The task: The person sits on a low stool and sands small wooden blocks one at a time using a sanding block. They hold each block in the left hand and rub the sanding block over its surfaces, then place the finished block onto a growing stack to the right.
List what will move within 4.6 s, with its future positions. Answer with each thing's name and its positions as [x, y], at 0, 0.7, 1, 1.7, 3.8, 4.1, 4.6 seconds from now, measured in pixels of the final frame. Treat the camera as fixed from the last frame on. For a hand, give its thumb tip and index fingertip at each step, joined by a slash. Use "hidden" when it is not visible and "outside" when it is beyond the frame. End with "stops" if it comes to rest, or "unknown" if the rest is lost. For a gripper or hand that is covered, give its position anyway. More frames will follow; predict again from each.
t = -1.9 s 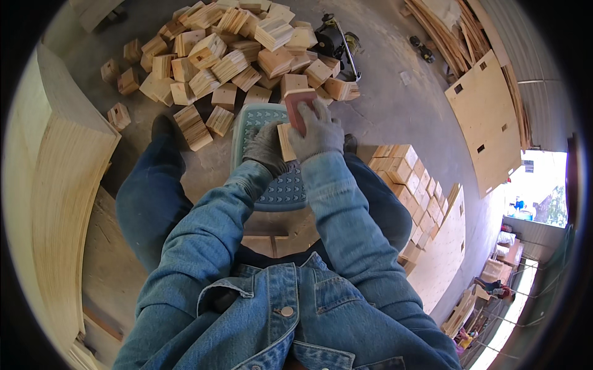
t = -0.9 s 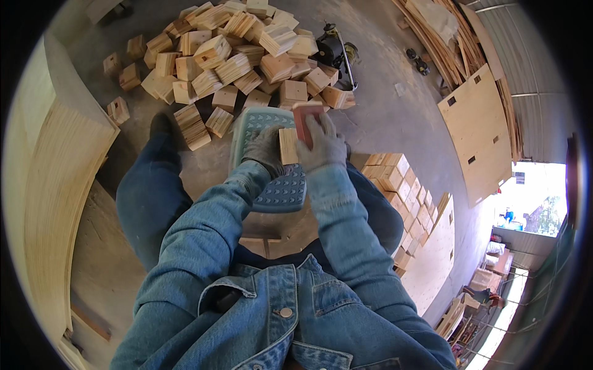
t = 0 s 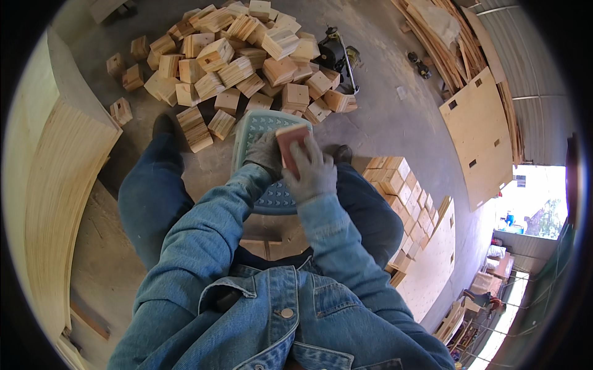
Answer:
small laminated wooden block: [282, 143] [298, 153] [301, 151] [299, 150] [295, 161] [296, 157] [288, 170]
red-brown sanding block: [296, 150] [318, 119] [326, 177] [332, 185] [315, 123] [311, 184] [301, 126]
left hand: [298, 163]/[292, 134] [294, 165]/[290, 134] [296, 161]/[294, 137] [283, 167]/[296, 139] [292, 174]/[285, 140] [294, 177]/[285, 140] [289, 172]/[282, 140]
right hand: [291, 175]/[298, 147] [307, 137]/[316, 114] [314, 193]/[327, 169] [323, 197]/[341, 181] [304, 138]/[315, 119] [300, 205]/[311, 180] [286, 148]/[298, 123]

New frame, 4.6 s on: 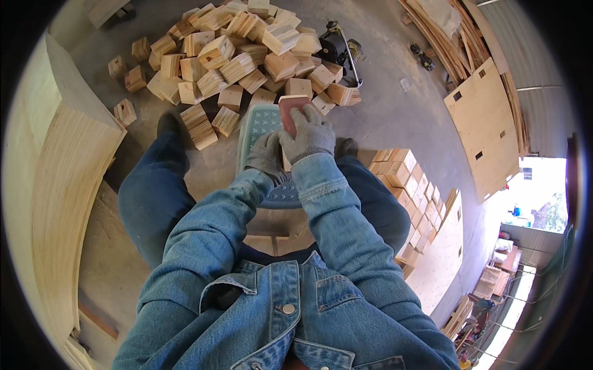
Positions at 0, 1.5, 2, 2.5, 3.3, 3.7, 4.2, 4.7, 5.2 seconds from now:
small laminated wooden block: [287, 161] hidden [293, 136] [287, 127] hidden hidden hidden [298, 136] [293, 145]
red-brown sanding block: [296, 116] [294, 146] [297, 159] [290, 153] [285, 119] [285, 138] [290, 129] [299, 162] [311, 193]
left hand: [289, 164]/[279, 132] [286, 165]/[279, 134] [287, 162]/[280, 132] [289, 150]/[277, 125] [288, 152]/[279, 129] [283, 150]/[273, 126] [285, 156]/[277, 132] [288, 158]/[279, 128] [289, 169]/[276, 123]
right hand: [283, 139]/[294, 113] [286, 170]/[293, 144] [284, 182]/[293, 154] [284, 178]/[292, 150] [275, 142]/[286, 116] [274, 162]/[283, 133] [277, 150]/[288, 124] [287, 185]/[296, 158] [307, 215]/[318, 191]

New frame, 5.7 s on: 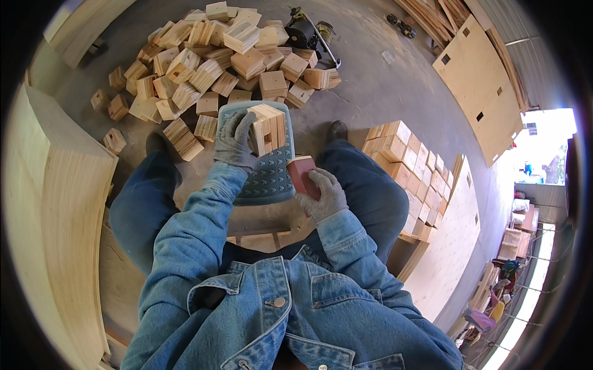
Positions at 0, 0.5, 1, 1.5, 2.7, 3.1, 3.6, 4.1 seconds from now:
small laminated wooden block: [267, 129] [269, 143] [270, 143] [270, 147] [276, 140] [268, 146] [278, 140] [267, 147]
red-brown sanding block: [304, 179] [308, 174] [301, 170] [274, 106] [287, 172] [269, 108] [291, 170] [274, 122]
left hand: [263, 150]/[251, 114] [260, 171]/[260, 132] [267, 162]/[249, 122] [275, 162]/[259, 128] stops
right hand: [300, 197]/[311, 175] [302, 191]/[314, 171] [295, 196]/[304, 169] [270, 131]/[275, 106] [282, 195]/[283, 168] [262, 132]/[267, 107] [286, 192]/[286, 166] [268, 146]/[272, 119]

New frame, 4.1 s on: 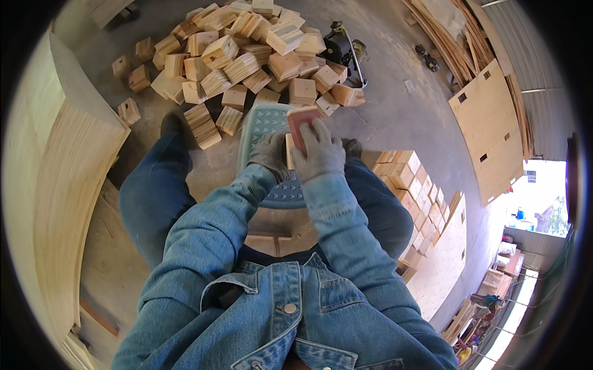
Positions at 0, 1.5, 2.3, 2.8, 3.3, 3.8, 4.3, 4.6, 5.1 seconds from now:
small laminated wooden block: [290, 152] [299, 150] [295, 150] [300, 147] [297, 149] [303, 144] [289, 150] [303, 145] [293, 151]
red-brown sanding block: [306, 129] [320, 126] [318, 139] [320, 167] [310, 115] [307, 174] [303, 128] [308, 178] [307, 123]
right hand: [296, 152]/[304, 126] [311, 147]/[319, 124] [311, 158]/[319, 133] [311, 187]/[319, 162] [303, 137]/[310, 113] [300, 197]/[305, 171] [294, 153]/[301, 127] [303, 201]/[308, 175] [300, 146]/[308, 122]

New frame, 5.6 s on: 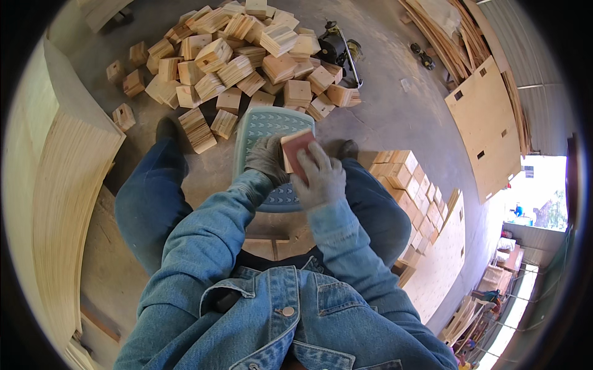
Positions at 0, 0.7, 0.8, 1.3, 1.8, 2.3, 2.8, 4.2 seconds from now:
small laminated wooden block: [287, 157] [298, 149] [297, 145] [287, 154] [288, 154] [295, 150] [300, 152] [292, 147]
red-brown sanding block: [301, 155] [307, 184] [304, 173] [303, 144] [307, 149] [321, 165] [322, 117] [338, 171]
left hand: [295, 169]/[283, 136] [296, 168]/[284, 135] [296, 169]/[284, 136] [295, 166]/[285, 135] [294, 168]/[282, 136] [292, 169]/[285, 135] [292, 169]/[284, 135] [300, 170]/[275, 124]
right hand: [296, 178]/[301, 154] [301, 207]/[305, 182] [299, 195]/[303, 170] [296, 167]/[302, 141] [302, 171]/[308, 147] [311, 185]/[320, 159] [313, 138]/[324, 115] [329, 188]/[342, 169]

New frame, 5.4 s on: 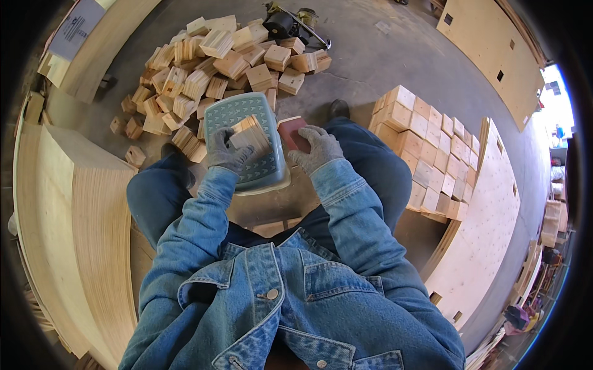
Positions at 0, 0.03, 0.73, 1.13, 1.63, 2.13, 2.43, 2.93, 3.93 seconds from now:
small laminated wooden block: [250, 138] [250, 138] [255, 140] [260, 138] [260, 137] [269, 139] stops
red-brown sanding block: [296, 137] [295, 137] [300, 131] [287, 126] [283, 123] [287, 117] [285, 126] [285, 109] [282, 122]
left hand: [249, 149]/[230, 131] [249, 150]/[229, 132] [255, 148]/[243, 127] [259, 147]/[250, 125] [262, 147]/[250, 125] [267, 153]/[257, 123] [267, 152]/[257, 123] unknown
right hand: [293, 155]/[301, 132] [293, 156]/[300, 133] [300, 155]/[303, 126] [299, 153]/[291, 126] [295, 148]/[286, 123] [297, 144]/[291, 118] [300, 153]/[291, 127] [294, 133]/[290, 110] [295, 143]/[289, 121]

